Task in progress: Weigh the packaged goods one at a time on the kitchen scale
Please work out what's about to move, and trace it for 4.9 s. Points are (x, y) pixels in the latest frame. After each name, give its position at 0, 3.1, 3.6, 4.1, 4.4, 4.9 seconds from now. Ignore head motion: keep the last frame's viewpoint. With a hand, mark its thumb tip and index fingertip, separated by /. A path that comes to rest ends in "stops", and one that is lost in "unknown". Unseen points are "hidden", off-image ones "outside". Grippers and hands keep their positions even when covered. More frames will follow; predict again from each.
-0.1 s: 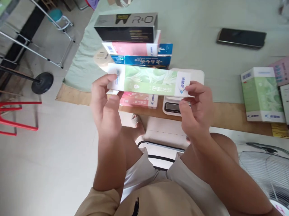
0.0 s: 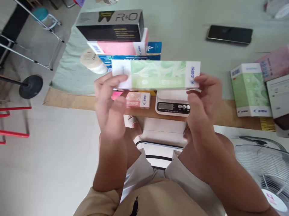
green toothpaste box: (156, 74) (264, 78) (262, 84) stops
right hand: (189, 96)/(192, 81) (279, 115)/outside (276, 114)/outside outside (219, 106)/(222, 101) (133, 120)/(130, 111)

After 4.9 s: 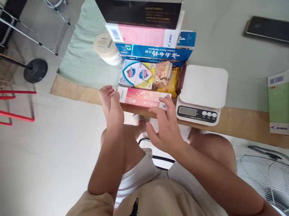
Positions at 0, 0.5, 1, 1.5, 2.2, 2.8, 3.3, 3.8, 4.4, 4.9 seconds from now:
pink floral toothpaste box: (143, 98) (139, 100) (236, 88) (248, 80) (235, 76) (230, 77) outside (287, 104) (278, 98) (271, 101)
left hand: (117, 93)/(113, 89) (107, 95)/(103, 94) (223, 93)/(198, 69) (262, 55)/(222, 41) (226, 106)/(218, 92) (230, 105)/(223, 90) outside (284, 151)/(266, 125) (278, 144)/(266, 126) (274, 143)/(269, 129)
right hand: (150, 123)/(149, 113) (153, 136)/(151, 128) (248, 124)/(255, 114) (237, 124)/(246, 114) (225, 113)/(248, 99) (216, 107)/(221, 92) (267, 126)/(275, 112) (247, 138)/(242, 129) (246, 137)/(245, 133) (253, 136)/(246, 135)

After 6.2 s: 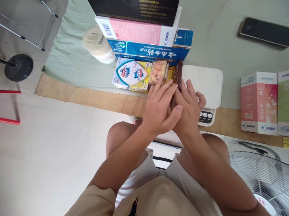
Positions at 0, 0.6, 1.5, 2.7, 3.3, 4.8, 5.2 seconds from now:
brown wrapped snack bar: (178, 77) (211, 86) (208, 90) (232, 98) stops
clear-wrapped pastry: (158, 72) (158, 72) (158, 72) (160, 70) (180, 69) (245, 90) (237, 92)
left hand: (180, 108)/(180, 86) (216, 115)/(221, 91) (210, 112)/(206, 99) (166, 91)/(161, 72) (184, 110)/(189, 81) (218, 119)/(223, 103) (213, 113)/(214, 100)
right hand: (171, 97)/(168, 85) (197, 111)/(196, 96) (206, 112)/(207, 94) (172, 98)/(165, 83) (177, 104)/(170, 87) (243, 105)/(238, 93) (227, 106)/(229, 95)

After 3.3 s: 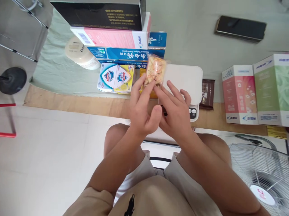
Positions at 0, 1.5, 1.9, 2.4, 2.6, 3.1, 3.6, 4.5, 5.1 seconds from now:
clear-wrapped pastry: (156, 70) (222, 85) (216, 87) (227, 91) stops
yellow soap packet: (144, 82) (144, 82) (144, 82) (144, 82) (150, 81) (149, 82) (178, 79) (185, 83) (221, 79)
left hand: (159, 109)/(161, 81) (195, 115)/(198, 99) (189, 110)/(190, 97) (165, 97)/(158, 84) (162, 97)/(157, 89) (155, 97)/(154, 93) (178, 120)/(180, 98) (181, 107)/(173, 86) (179, 104)/(173, 84)
right hand: (159, 103)/(151, 88) (220, 99)/(216, 88) (207, 102)/(209, 91) (181, 108)/(177, 95) (165, 107)/(161, 98) (159, 106)/(154, 97) (168, 107)/(168, 86) (168, 100)/(178, 84) (207, 98)/(210, 83)

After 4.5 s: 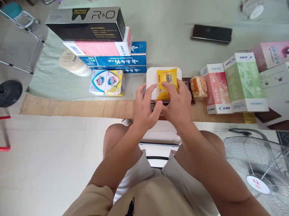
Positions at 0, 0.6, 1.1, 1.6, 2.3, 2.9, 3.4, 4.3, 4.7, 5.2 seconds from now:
yellow soap packet: (167, 83) (194, 77) (192, 83) stops
yellow Safeguard soap box: (114, 82) (114, 82) (114, 82) (114, 82) (115, 82) (115, 87) (131, 74) (168, 81) (169, 84) (174, 88)
left hand: (160, 102)/(156, 85) (159, 100)/(155, 84) (161, 99)/(157, 84) (146, 101)/(143, 87) (117, 94)/(121, 90) (115, 95)/(118, 89) (126, 115)/(137, 90) (161, 101)/(162, 85) (164, 106)/(166, 92) (169, 109)/(172, 98)
right hand: (154, 99)/(161, 84) (186, 93)/(186, 81) (189, 99)/(183, 88) (178, 102)/(166, 93) (125, 103)/(118, 88) (122, 105)/(115, 95) unknown

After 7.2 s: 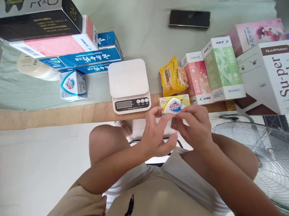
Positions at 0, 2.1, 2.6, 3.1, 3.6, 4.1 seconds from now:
blue and white Safeguard soap box: (73, 85) (62, 85) (122, 75) (130, 77) (133, 78) (174, 87)
left hand: (176, 135)/(176, 116) (67, 117)/(58, 95) (118, 106)/(119, 79) (126, 107)/(122, 84) (126, 112)/(136, 92) (136, 130)/(140, 100)
right hand: (180, 117)/(174, 117) (78, 123)/(69, 102) (130, 106)/(125, 89) (139, 99)/(136, 83) (136, 98)/(133, 84) (184, 93)/(190, 75)

